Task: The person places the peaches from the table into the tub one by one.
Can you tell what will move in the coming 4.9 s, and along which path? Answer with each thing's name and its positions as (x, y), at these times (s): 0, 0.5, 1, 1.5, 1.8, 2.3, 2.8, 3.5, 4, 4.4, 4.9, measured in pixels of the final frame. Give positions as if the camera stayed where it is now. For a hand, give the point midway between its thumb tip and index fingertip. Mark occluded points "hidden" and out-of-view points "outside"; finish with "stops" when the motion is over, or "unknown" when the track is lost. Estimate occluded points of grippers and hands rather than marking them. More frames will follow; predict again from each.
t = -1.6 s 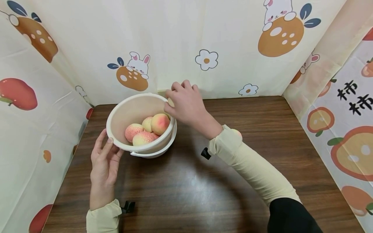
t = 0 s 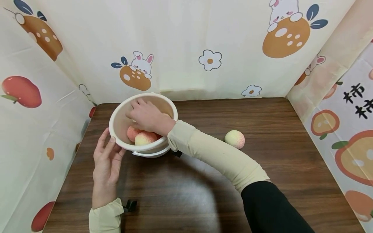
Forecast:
right hand: (131, 121) (132, 120) (135, 119) (134, 115) (142, 113) (166, 109) (184, 113) (211, 120) (224, 128) (226, 132) (224, 136)

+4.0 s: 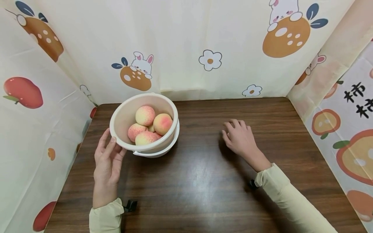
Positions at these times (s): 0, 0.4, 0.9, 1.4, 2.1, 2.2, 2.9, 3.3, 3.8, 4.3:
yellow-pink peach: (235, 139) (235, 139) (232, 139) (223, 134) (202, 121) (194, 119) (162, 116) (149, 117) (144, 120) (144, 120)
right hand: (224, 128) (226, 132) (225, 136) (215, 131) (193, 118) (185, 116) (152, 112) (139, 116) (137, 123) (135, 123)

